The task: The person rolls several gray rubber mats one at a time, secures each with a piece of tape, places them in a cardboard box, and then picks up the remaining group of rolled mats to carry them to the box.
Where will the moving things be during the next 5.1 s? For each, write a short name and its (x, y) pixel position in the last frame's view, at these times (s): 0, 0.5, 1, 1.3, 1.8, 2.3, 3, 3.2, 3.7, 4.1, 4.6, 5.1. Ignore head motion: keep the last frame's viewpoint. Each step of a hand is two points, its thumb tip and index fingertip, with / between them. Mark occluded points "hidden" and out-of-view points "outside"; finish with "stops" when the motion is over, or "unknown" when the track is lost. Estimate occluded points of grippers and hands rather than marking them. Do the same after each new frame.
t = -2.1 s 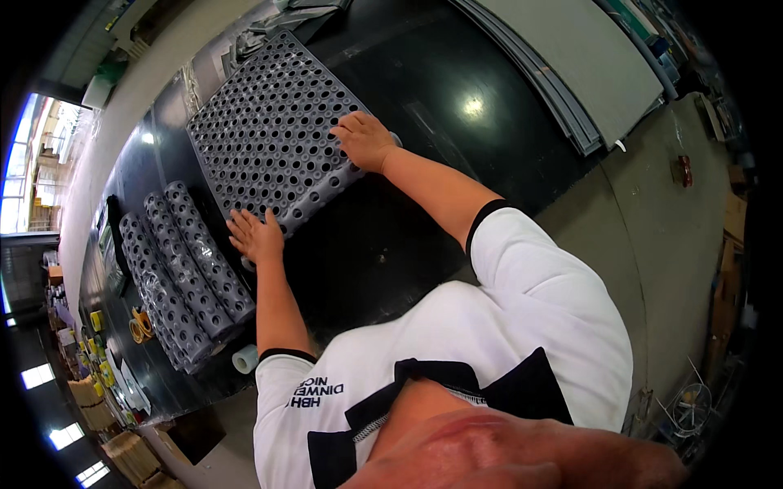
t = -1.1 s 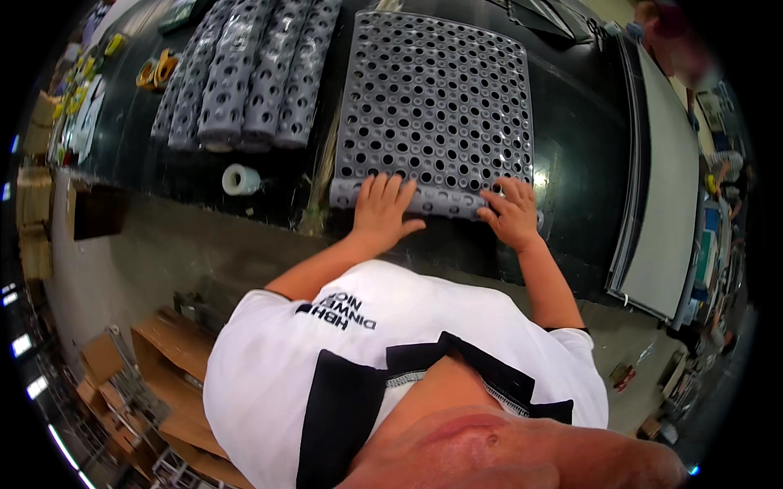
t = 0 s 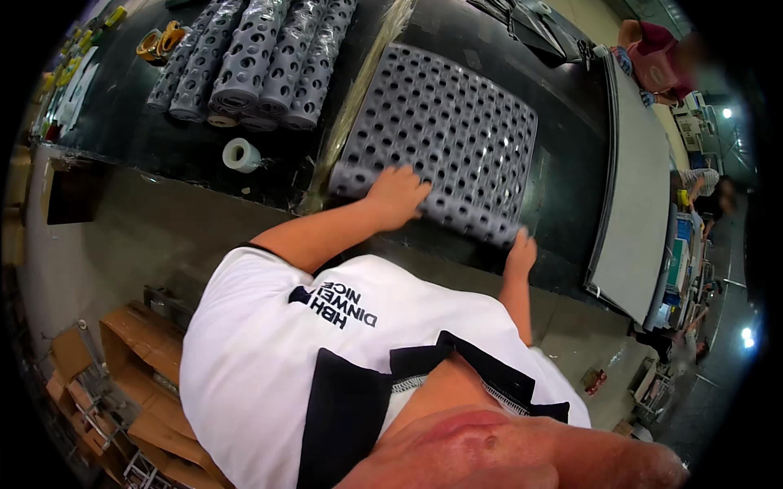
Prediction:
gray perforated rubber mat: (440, 144) (457, 145) (462, 139) (440, 191) (454, 164) (432, 196) (438, 201) (450, 208) (444, 208) (442, 204) (449, 178) (433, 188)
roll of clear wrapping tape: (241, 155) (241, 155) (241, 155) (241, 155) (241, 155) (321, 147) (433, 147) (455, 162) (455, 149) (455, 149) (455, 149) hidden
left hand: (418, 210)/(426, 185) (462, 187)/(460, 158) (396, 131)/(378, 115) (357, 191)/(345, 170) (433, 178)/(450, 137) (280, 149)/(281, 133) (420, 144)/(436, 135) (441, 154)/(453, 149) (442, 168)/(448, 164) (432, 189)/(437, 179) (433, 184)/(425, 138) (465, 180)/(470, 158)
right hand: (523, 225)/(519, 237) (536, 219)/(535, 231) (538, 205)/(532, 204) (513, 241)/(526, 243) (467, 193)/(469, 156) (446, 215)/(458, 193) (449, 183)/(458, 177) (449, 189)/(454, 187) (435, 207)/(444, 199) (448, 218)/(460, 192) (466, 199)/(477, 172) (445, 221)/(462, 198)

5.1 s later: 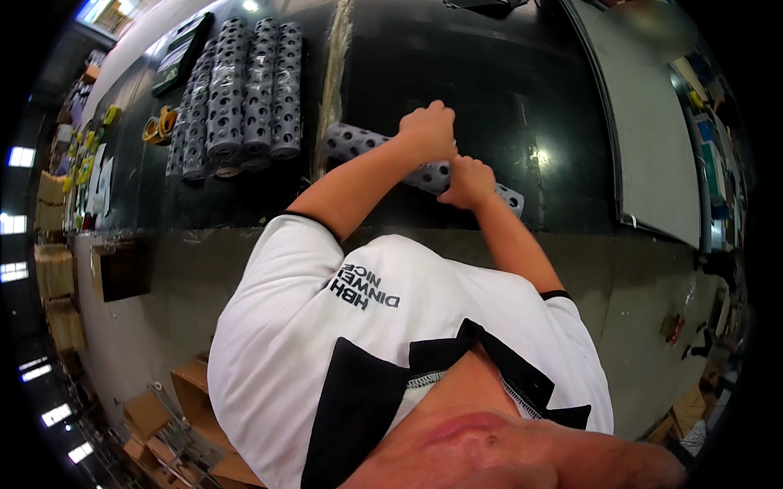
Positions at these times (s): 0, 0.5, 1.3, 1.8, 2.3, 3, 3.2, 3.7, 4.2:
gray perforated rubber mat: (425, 170) (436, 132) (423, 168) (469, 150) (477, 153) (493, 139) (475, 122) (420, 77) (352, 79)
roll of clear wrapping tape: hidden hidden (400, 183) (411, 175) (413, 175) (415, 197) (415, 203) (374, 149) (374, 149)
left hand: (443, 151)/(442, 129) (426, 161)/(434, 123) (390, 199)/(411, 160) (407, 185)/(420, 141) (412, 191)/(418, 138) (468, 158)/(468, 155) (426, 187)/(424, 187) (346, 183)/(338, 153) (261, 313)/(252, 311)
right hand: (445, 195)/(455, 170) (448, 172)/(446, 127) (426, 190)/(452, 147) (451, 180)/(478, 139) (469, 173)/(495, 139) (466, 126)/(489, 107) (494, 116)/(513, 103) (378, 15)/(385, 23) (338, 78)/(347, 83)

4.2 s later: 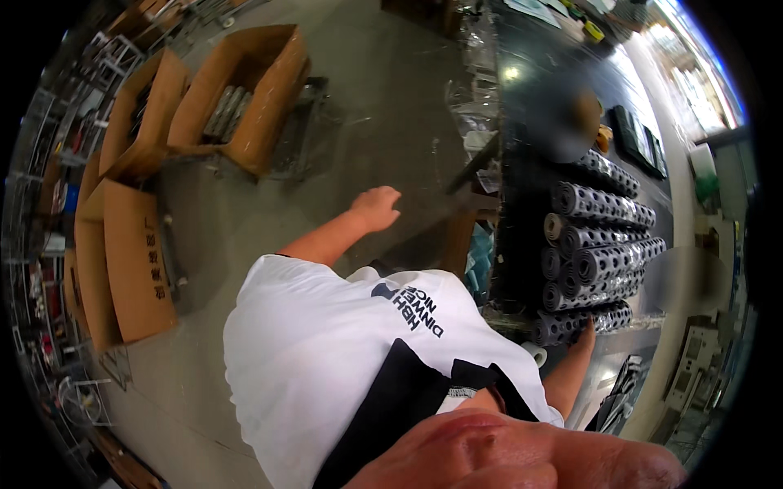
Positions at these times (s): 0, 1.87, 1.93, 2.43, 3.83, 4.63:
gray perforated rubber mat: (584, 323) hidden hidden hidden hidden (602, 313)
left hand: (397, 217)/(397, 201) (255, 140)/(248, 141) (259, 142)/(250, 141) (254, 156)/(245, 156) (246, 105)/(257, 99) (368, 129)/(383, 119)
right hand: (589, 315)/(580, 314) (363, 132)/(371, 135) (362, 137)/(371, 141) (367, 147)/(375, 153) (349, 124)/(358, 127) (541, 250)/(553, 256)

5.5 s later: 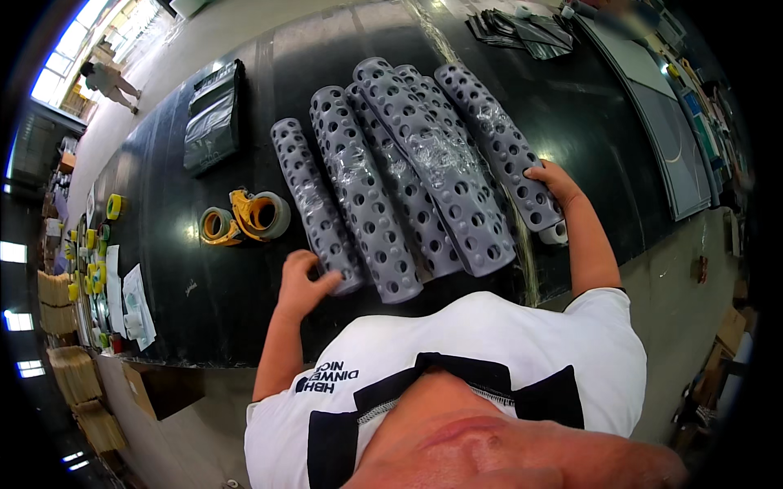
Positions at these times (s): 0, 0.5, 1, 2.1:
gray perforated rubber mat: (499, 141) (473, 128) (462, 129) (433, 359)
bunch of rolled gray mats: (398, 183) (404, 177) (414, 165) (398, 352)
left hand: (330, 274)/(308, 246) (280, 203)/(292, 197) (308, 154)/(317, 168) (325, 273)/(337, 270)
right hand: (527, 173)/(519, 168) (478, 99)/(458, 124) (461, 100)/(427, 114) (446, 340)/(437, 319)

